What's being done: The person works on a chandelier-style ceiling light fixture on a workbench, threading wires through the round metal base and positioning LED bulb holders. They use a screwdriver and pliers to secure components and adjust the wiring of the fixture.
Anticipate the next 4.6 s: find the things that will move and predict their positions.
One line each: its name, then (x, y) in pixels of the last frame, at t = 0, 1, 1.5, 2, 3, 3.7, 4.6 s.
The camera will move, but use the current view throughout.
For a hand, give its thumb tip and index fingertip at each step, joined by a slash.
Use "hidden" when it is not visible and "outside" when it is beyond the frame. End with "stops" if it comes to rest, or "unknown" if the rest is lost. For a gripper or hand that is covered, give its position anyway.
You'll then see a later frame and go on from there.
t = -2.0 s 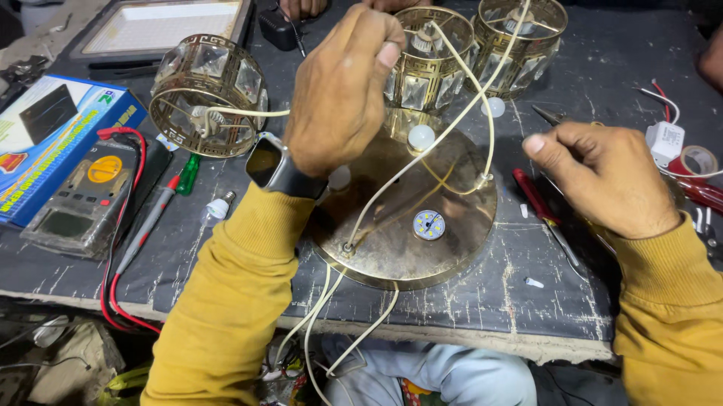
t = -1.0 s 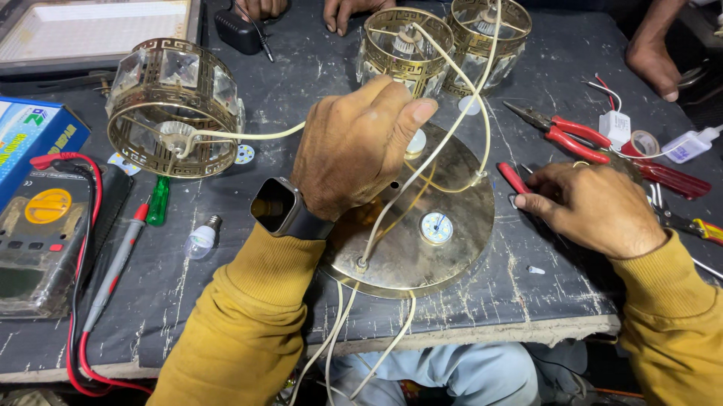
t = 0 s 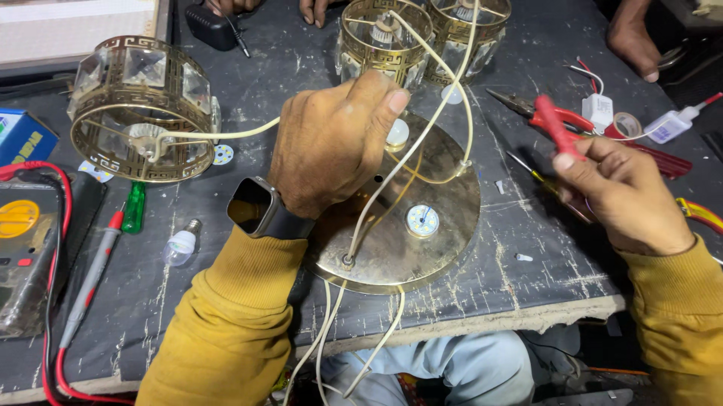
small LED bulb body: (182, 245) (182, 245) (182, 245) (182, 245) hidden (409, 369) (428, 381)
slim red screwdriver: (568, 147) hidden hidden hidden hidden hidden (517, 175)
small round white LED board: hidden hidden hidden hidden hidden (409, 368) (446, 391)
left hand: (402, 96)/(389, 99) (330, 183)/(326, 180) outside (175, 278)/(126, 261) (415, 396)/(407, 376) unknown
right hand: (562, 161)/(551, 160) (447, 191)/(448, 190) unknown

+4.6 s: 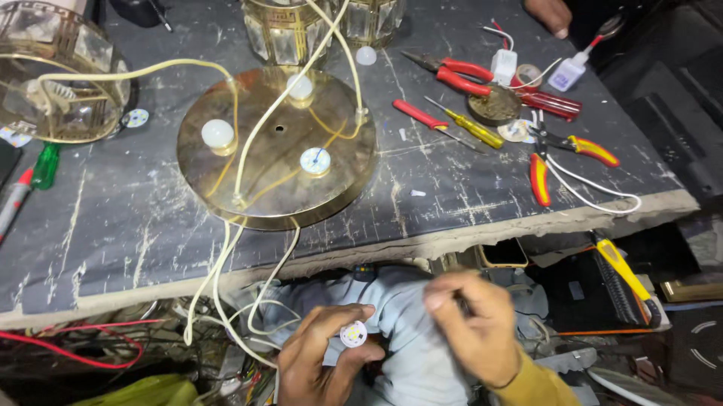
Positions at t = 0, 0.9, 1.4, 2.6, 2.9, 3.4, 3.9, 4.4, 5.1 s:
small LED bulb body: (354, 335) (410, 209) (409, 210) (413, 212) (413, 214) stops
yellow soldering iron: (619, 265) (581, 278) (562, 285) (553, 250) (551, 236) (529, 231) (545, 233) (538, 235) (545, 241)
small round white LED board: (354, 334) (410, 206) (410, 208) (413, 212) (413, 214) stops
left hand: (378, 343)/(360, 313) (410, 215)/(404, 193) (410, 218)/(403, 196) (412, 219)/(409, 197) (410, 221)/(411, 197) (409, 224)/(410, 198) stops
right hand: (440, 299)/(439, 293) (661, 312)/(642, 303) (553, 284)/(549, 278) (551, 253)/(545, 256) (558, 230)/(547, 239) (541, 217)/(531, 224) (561, 223)/(550, 227) (551, 225)/(539, 234) (562, 229)/(544, 236)

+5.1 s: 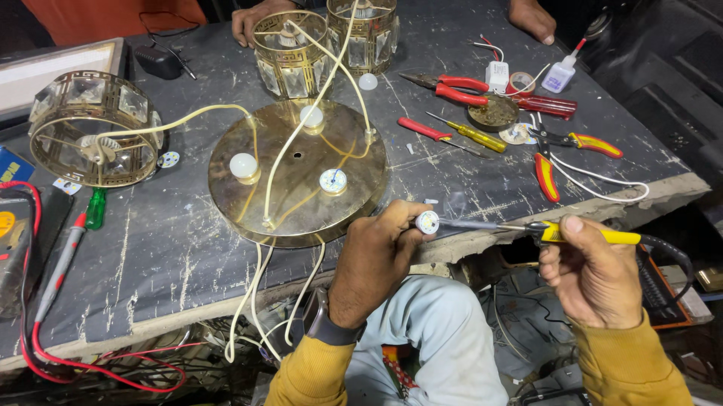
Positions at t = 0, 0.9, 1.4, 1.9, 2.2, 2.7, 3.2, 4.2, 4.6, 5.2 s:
yellow soldering iron: (559, 233) (547, 245) (546, 251) (549, 259) (533, 248) (551, 250) (582, 252) (558, 233) (547, 260) (676, 285)
left hand: (424, 232)/(427, 205) (427, 229)/(423, 218) (431, 229)/(423, 220) (431, 231)/(425, 221) (430, 232)/(426, 220) (419, 233)/(419, 218) (422, 236)/(425, 206) (431, 236)/(431, 203) (430, 235)/(429, 208) (421, 234)/(419, 211)
right hand: (574, 220)/(558, 229) (554, 240)/(547, 248) (550, 247)/(544, 249) (551, 262)/(546, 257) (543, 242)/(532, 252) (570, 242)/(546, 260) (592, 260)/(581, 251) (560, 235)/(555, 227) (544, 265)/(550, 246) (695, 307)/(678, 298)

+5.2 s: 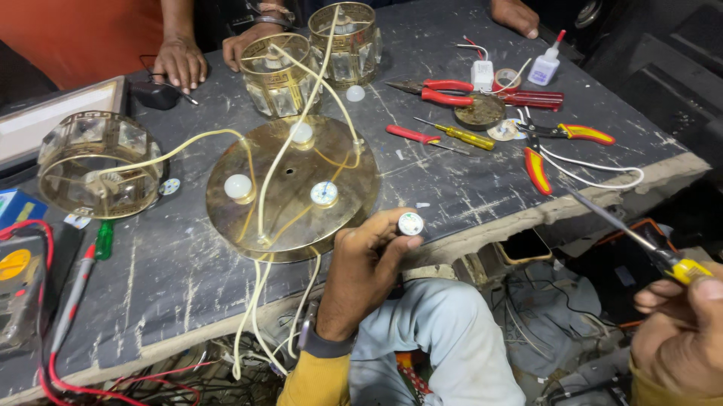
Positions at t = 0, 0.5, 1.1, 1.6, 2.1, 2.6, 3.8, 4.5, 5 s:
small LED bulb body: (410, 224) (412, 233) (394, 219) (393, 218) (399, 218) (406, 222) (410, 237) (405, 201) (396, 198)
yellow tester screwdriver: (461, 135) (461, 135) (461, 135) (450, 101) (431, 215) (429, 217) hidden hidden (454, 169)
yellow soldering iron: (683, 270) (688, 257) (637, 236) (637, 236) (637, 236) (637, 236) hidden hidden hidden
small round white LED board: (411, 223) (407, 235) (396, 221) (401, 218) (408, 218) (414, 222) hidden (445, 152) (424, 176)
left hand: (413, 238)/(410, 216) (411, 243)/(416, 219) (410, 227)/(403, 205) (410, 220)/(400, 209) (416, 222)/(403, 209) (418, 230)/(405, 216) (457, 271)/(414, 245) (418, 200)/(412, 197) (415, 184)/(411, 187)
right hand: (706, 291)/(688, 283) (690, 249)/(686, 255) (522, 163)/(531, 160) (461, 119)/(461, 107) (450, 237)/(417, 200) (446, 245)/(425, 202) (420, 237)/(446, 237) (454, 162)/(467, 186) (448, 178)/(458, 182)

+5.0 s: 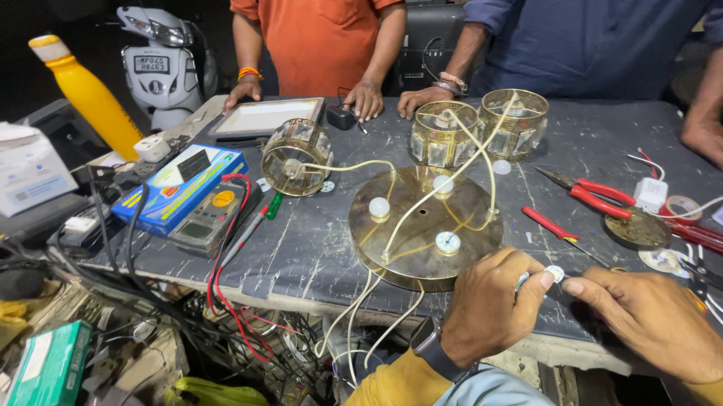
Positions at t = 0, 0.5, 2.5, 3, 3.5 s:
small LED bulb body: (521, 282) (312, 257) (320, 379) (274, 386) (294, 363)
yellow tester screwdriver: (587, 279) (576, 247) hidden hidden (538, 233)
small round white LED board: (555, 273) (340, 249) stops
left hand: (548, 278)/(541, 278) (337, 246)/(330, 252) (317, 401)/(316, 368) (285, 400)/(270, 383) (300, 367)/(296, 366)
right hand: (578, 284)/(587, 293) (577, 234)/(586, 225) unknown

